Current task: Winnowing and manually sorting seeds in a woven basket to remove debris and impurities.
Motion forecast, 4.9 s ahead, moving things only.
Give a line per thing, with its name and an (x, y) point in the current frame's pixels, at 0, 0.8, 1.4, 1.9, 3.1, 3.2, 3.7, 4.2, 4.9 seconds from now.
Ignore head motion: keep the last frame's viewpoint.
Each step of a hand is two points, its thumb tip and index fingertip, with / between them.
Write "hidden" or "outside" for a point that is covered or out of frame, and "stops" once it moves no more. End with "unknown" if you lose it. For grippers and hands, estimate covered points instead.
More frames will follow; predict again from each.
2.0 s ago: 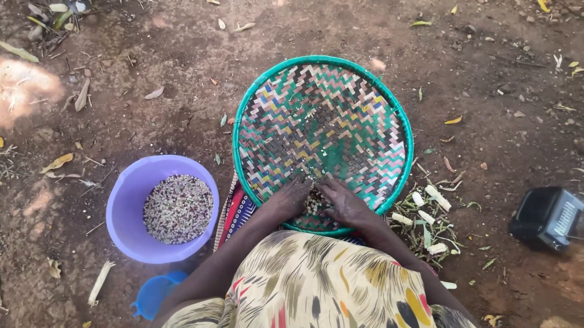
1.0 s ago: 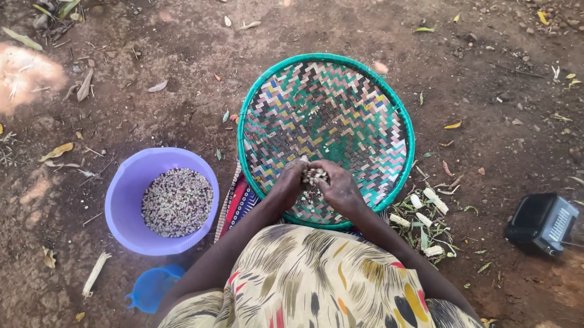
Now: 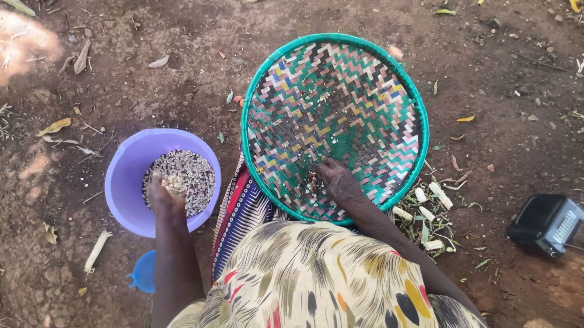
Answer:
left hand: (159, 174)/(157, 177) (307, 174)/(308, 172) (313, 170)/(313, 169) (315, 192)/(314, 182) (314, 164)/(315, 169) (317, 178)/(315, 177) (311, 184)/(308, 182) (311, 189)/(309, 185) (302, 156)/(308, 153)
right hand: (322, 174)/(319, 174) (324, 177)/(317, 169) (326, 169)/(326, 167) (323, 178)/(317, 171) (322, 180)/(321, 178) (332, 173)/(332, 169) (321, 180)/(319, 174) (319, 181)/(320, 179) (310, 175)/(310, 171)

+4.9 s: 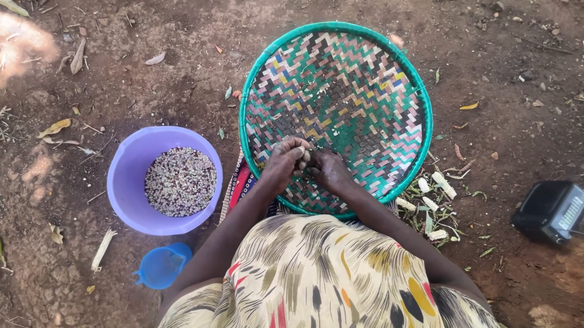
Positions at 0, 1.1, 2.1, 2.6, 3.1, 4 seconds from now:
left hand: (302, 151)/(308, 148) (311, 168)/(310, 168) (317, 182)/(314, 183) (324, 148)/(333, 160) (301, 139)/(313, 148) (319, 151)/(325, 159)
right hand: (311, 170)/(310, 166) (329, 177)/(325, 175) (328, 180)/(328, 177) (341, 151)/(327, 149) (339, 196)/(340, 193) (349, 154)/(346, 151)

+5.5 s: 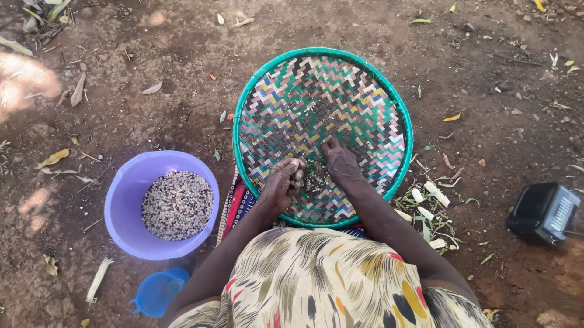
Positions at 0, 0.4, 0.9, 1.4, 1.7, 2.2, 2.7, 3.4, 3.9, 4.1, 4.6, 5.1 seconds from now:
woven basket with green rim: (322, 138) (322, 138) (329, 136) (411, 131) (402, 189) (444, 166) (401, 143) (329, 142) (336, 138) (340, 141) (347, 159) (347, 159)
purple plastic basin: (162, 206) (162, 206) (162, 206) (162, 206) (162, 206) (162, 206) (162, 206) (162, 206) (164, 188) (166, 197) (162, 201) (173, 211)
pile of mixed maize and bean seeds: (177, 206) (177, 206) (177, 206) (177, 206) (177, 206) (177, 206) (177, 206) (177, 206) (177, 206) (176, 201) (174, 209) (184, 219)
left hand: (295, 162)/(304, 165) (299, 160)/(309, 167) (285, 173)/(292, 184) (235, 170)/(243, 175) (229, 168)/(236, 171) (330, 184)/(332, 177) (333, 203)/(344, 196) (237, 160)/(207, 143) (184, 223)/(190, 223) (189, 227)/(197, 227) (180, 231)/(183, 232) (193, 240)/(196, 237)
right hand: (330, 154)/(325, 149) (311, 178)/(311, 171) (358, 209)/(359, 205) (402, 196)/(411, 196) (435, 222)/(420, 216) (434, 187)/(435, 190) (407, 186)/(424, 188) (347, 222)/(352, 213) (352, 223)/(357, 210) (354, 228)/(361, 214) (363, 202)/(365, 188) (288, 168)/(290, 158)

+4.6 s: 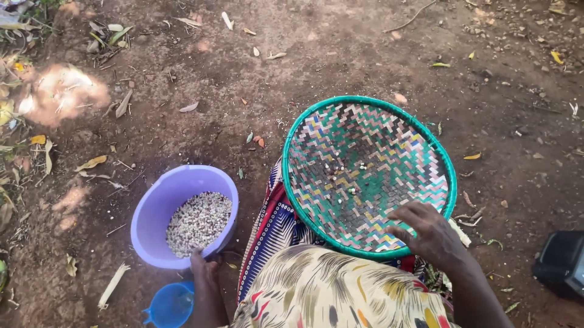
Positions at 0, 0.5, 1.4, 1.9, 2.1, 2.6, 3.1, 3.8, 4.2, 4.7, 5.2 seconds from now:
woven basket with green rim: (369, 178) (369, 178) (369, 178) (369, 178) (369, 178) (369, 178) (369, 178) (369, 178) (369, 178) (347, 184) (347, 182)
purple plastic basin: (184, 217) (193, 228) (187, 178) (272, 110) (310, 109) (354, 121) (389, 125) (467, 185) (439, 130) (180, 135) (211, 209)
pile of mixed maize and bean seeds: (198, 224) (206, 236) (208, 168) (258, 112) (300, 121) (354, 160) (369, 197) (372, 195) stops
left hand: (198, 248)/(200, 250) (209, 258)/(211, 256) (195, 264)/(195, 251) (238, 222)/(229, 210) (257, 215)/(248, 198) (274, 204)/(254, 170) (285, 205)/(279, 167) (314, 204)/(301, 161) (286, 184)/(263, 156) (183, 202)/(182, 195) (210, 238)/(216, 241)
right hand: (388, 232)/(390, 219) (317, 191)/(319, 182) (274, 158)/(276, 131) (351, 130)/(349, 111) (368, 115)/(359, 107) (386, 120)/(375, 109) (394, 122)/(388, 110) (393, 121)/(394, 109) (392, 120)/(397, 111) (402, 134)/(424, 128) (403, 148)/(411, 144)

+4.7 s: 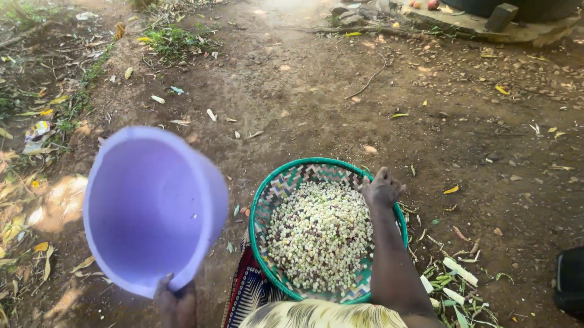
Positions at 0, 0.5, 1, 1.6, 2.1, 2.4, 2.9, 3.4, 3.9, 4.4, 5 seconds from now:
woven basket with green rim: (327, 232) (327, 229) (329, 226) (318, 227) stops
purple plastic basin: (155, 211) (195, 278) (197, 267) stops
pile of mixed maize and bean seeds: (319, 237) (319, 237) (319, 237) (319, 237) (306, 222) (316, 222) (306, 213) (308, 212) (312, 222) (311, 218) (310, 217)
left hand: (172, 276)/(172, 270) (205, 313)/(212, 316) (219, 260)/(211, 258) (255, 241)/(243, 217) (324, 261)/(343, 245) (303, 219)/(307, 202) (322, 211)/(321, 205) (305, 198)/(307, 198) (318, 229)/(312, 209) (320, 224)/(324, 214) (330, 227)/(344, 210)
right hand: (365, 178)/(383, 169) (370, 190)/(377, 185) (370, 179)/(379, 181) (357, 175)/(363, 173) (356, 178)/(363, 176) (356, 179)/(364, 178) (356, 178)/(363, 175) stops

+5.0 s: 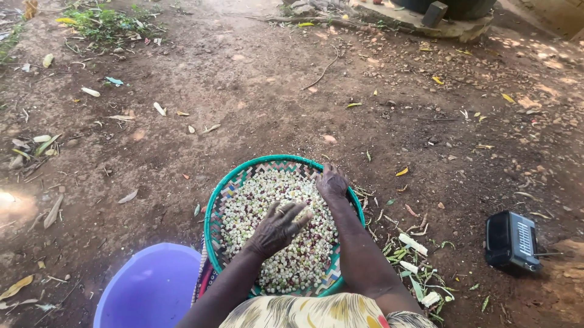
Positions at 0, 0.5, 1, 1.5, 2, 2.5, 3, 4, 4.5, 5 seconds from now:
pile of mixed maize and bean seeds: (278, 230) (282, 230) (285, 228) (284, 225) (282, 225) (287, 226) (285, 224) (288, 224) (286, 225) (284, 232)
left hand: (299, 230)/(312, 212) (277, 215)/(269, 207) (287, 225)/(281, 214) (272, 202)/(274, 203) (267, 200)/(268, 198) (289, 225)/(276, 208) (277, 198)/(274, 205) (287, 225)/(278, 211) (294, 205)/(288, 192) (265, 203)/(276, 195)
right hand: (319, 177)/(326, 169) (317, 174)/(326, 163) (282, 212)/(280, 202) (289, 179)/(285, 193) (292, 177)/(285, 184) (274, 213)/(281, 199) (291, 177)/(286, 195) (283, 214)/(284, 205) (289, 195)/(282, 190) (316, 179)/(304, 176)

